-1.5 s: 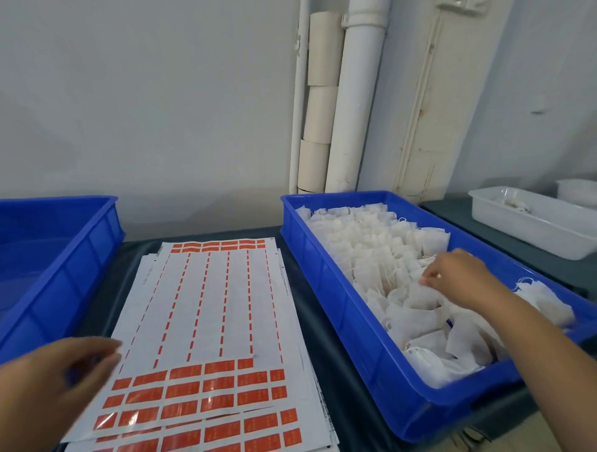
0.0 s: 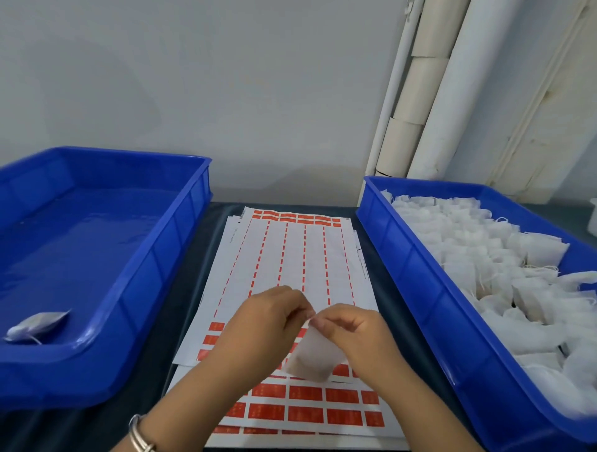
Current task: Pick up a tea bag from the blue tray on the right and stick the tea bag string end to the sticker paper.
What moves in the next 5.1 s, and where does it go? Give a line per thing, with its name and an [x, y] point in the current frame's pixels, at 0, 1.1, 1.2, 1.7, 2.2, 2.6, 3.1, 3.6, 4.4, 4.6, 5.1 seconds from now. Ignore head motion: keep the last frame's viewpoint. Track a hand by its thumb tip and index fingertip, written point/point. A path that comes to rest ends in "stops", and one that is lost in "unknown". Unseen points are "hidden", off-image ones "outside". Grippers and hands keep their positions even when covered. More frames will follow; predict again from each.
white tea bag with string: [314, 356] [333, 328] [331, 327] [314, 355] [317, 331] [305, 327] [324, 342] [327, 343] [353, 362] [384, 362] [398, 383]
left hand: [308, 299]/[315, 301] [275, 322]/[276, 320] [291, 341]/[294, 335] [312, 311]/[322, 319] [295, 300]/[304, 308] [299, 300]/[308, 304] [302, 314]/[299, 308] [318, 314]/[321, 314] [351, 283]/[349, 295] [355, 287]/[355, 295] [342, 352]/[317, 306]
right hand: [307, 316]/[306, 321] [321, 312]/[314, 311] [316, 311]/[309, 300] [293, 342]/[286, 335] [299, 322]/[300, 311] [304, 323]/[307, 313] [308, 322]/[297, 320] [312, 317]/[295, 316] [358, 316]/[348, 328] [384, 313]/[372, 317] [378, 324]/[384, 342]

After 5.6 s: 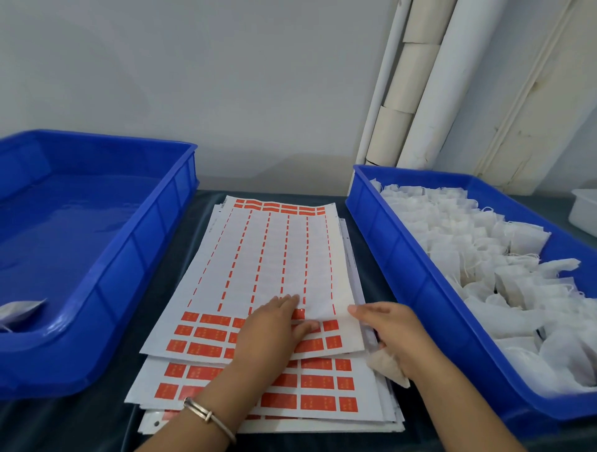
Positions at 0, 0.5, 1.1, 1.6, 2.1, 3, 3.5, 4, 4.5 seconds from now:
white tea bag with string: [388, 366] [352, 365] [337, 365] [341, 368] [339, 369] [342, 372] [332, 372] stops
white sheet of red stickers: [263, 275] [261, 274] [270, 274] [271, 274] [271, 275] [268, 276] [279, 273] [272, 276] [268, 277]
left hand: [318, 319]/[298, 285] [311, 318]/[299, 284] [300, 311]/[297, 297] [301, 310]/[302, 302] [306, 313]/[301, 300] [305, 316]/[301, 305] [307, 313]/[302, 297] [288, 301]/[290, 301] [299, 312]/[295, 304]
right hand: [348, 304]/[351, 306] [315, 315]/[312, 313] [313, 309]/[309, 310] [315, 311]/[314, 312] [314, 312]/[311, 312] [313, 315]/[312, 312] [315, 317]/[309, 307] [311, 318]/[310, 311] [310, 318]/[309, 310]

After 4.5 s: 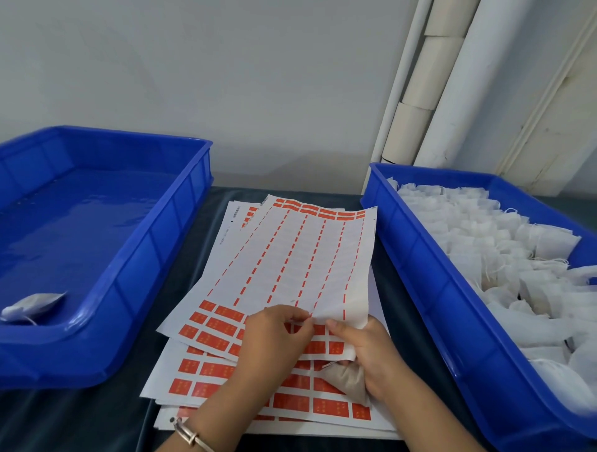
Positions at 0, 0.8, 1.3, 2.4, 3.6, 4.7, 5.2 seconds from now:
white tea bag with string: [345, 379] [342, 383] [342, 384] [344, 387] [363, 396] [352, 379] [355, 382]
left hand: [314, 313]/[310, 305] [310, 315]/[305, 317] [298, 315]/[294, 318] [315, 315]/[306, 310] [339, 348]/[332, 327] [321, 319]/[323, 322] [329, 323]/[327, 314]
right hand: [325, 319]/[324, 312] [317, 322]/[315, 313] [315, 324]/[313, 317] [315, 324]/[317, 316] [335, 335]/[325, 331] [329, 331]/[319, 323] [331, 331]/[322, 329]

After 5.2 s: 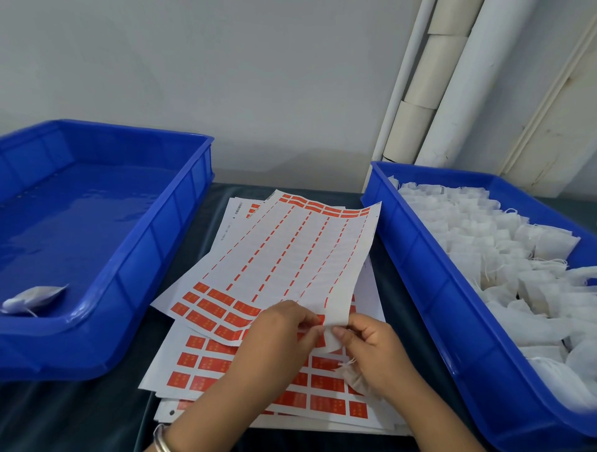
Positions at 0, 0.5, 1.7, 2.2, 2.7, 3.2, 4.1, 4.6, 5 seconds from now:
white tea bag with string: [354, 377] [354, 377] [361, 389] [354, 368] [347, 363] [352, 353] [369, 378] [423, 368] [404, 339]
white sheet of red stickers: [277, 268] [276, 271] [280, 269] [282, 264] [285, 269] [291, 261] [284, 276] stops
small red sticker label: hidden hidden [302, 324] [317, 294] [318, 272] [317, 278] [303, 295] [307, 288] [383, 360]
left hand: [328, 319]/[327, 310] [322, 312]/[324, 307] [327, 331]/[326, 304] [320, 323]/[329, 289] [306, 294]/[307, 262] [342, 301]/[334, 266] [303, 275]/[304, 278] [296, 275]/[310, 284] [376, 327]/[383, 341]
right hand: [330, 327]/[322, 325] [327, 328]/[320, 328] [331, 337]/[321, 332] [338, 309]/[329, 293] [338, 306]/[326, 273] [333, 308]/[325, 273] [335, 325]/[321, 312] [425, 293]/[422, 284] [404, 260]/[387, 245]

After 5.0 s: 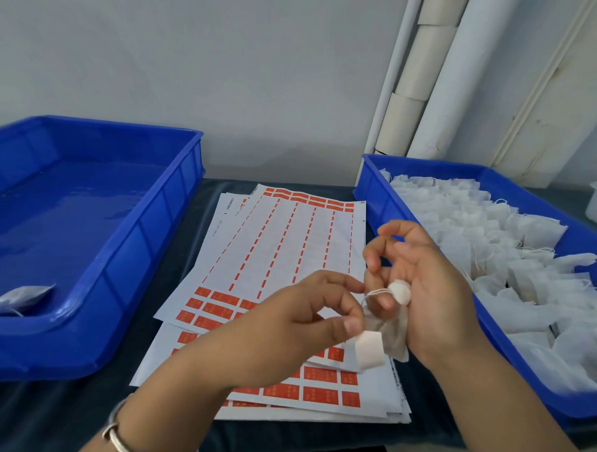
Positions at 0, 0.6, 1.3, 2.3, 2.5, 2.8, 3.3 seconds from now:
white tea bag with string: [392, 328] [377, 338] [385, 329] [373, 333] [369, 335] [370, 338] [374, 336]
small red sticker label: [369, 349] [332, 318] [290, 273] [310, 279] [313, 271] [315, 275] [318, 282]
left hand: [362, 317]/[370, 331] [324, 294]/[334, 308] [282, 260]/[294, 273] [286, 250]/[306, 267] [310, 280]/[312, 280] [304, 281]/[312, 282] [304, 286]/[313, 289]
right hand: [391, 250]/[375, 236] [317, 278]/[316, 271] [343, 279]/[329, 273] [307, 273]/[309, 283] [311, 264]/[308, 267] [315, 271]/[314, 284] [329, 290]/[311, 289]

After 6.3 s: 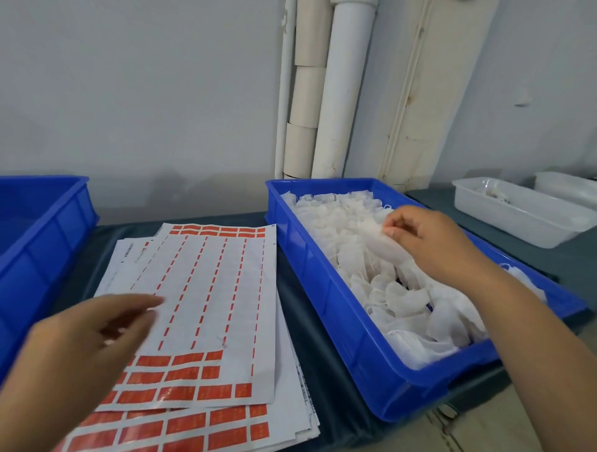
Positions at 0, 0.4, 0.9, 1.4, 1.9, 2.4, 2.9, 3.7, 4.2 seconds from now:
white tea bag with string: [387, 244] [209, 354] [149, 354] [204, 381] [170, 404] [175, 359] [219, 349] [191, 381] [199, 355]
left hand: [185, 310]/[193, 293] [219, 333]/[236, 281] [134, 323]/[145, 317] [219, 342]/[214, 344] [205, 354]/[197, 366] [180, 314]/[180, 328] [140, 331]/[151, 332] [197, 334]/[204, 335] [188, 306]/[197, 314]
right hand: [377, 228]/[375, 231] [217, 311]/[201, 318] [214, 321]/[208, 325] [193, 330]/[188, 341] [230, 304]/[230, 314] [141, 387]/[152, 347] [190, 336]/[180, 335] [168, 378]/[139, 375] [164, 358]/[175, 334]

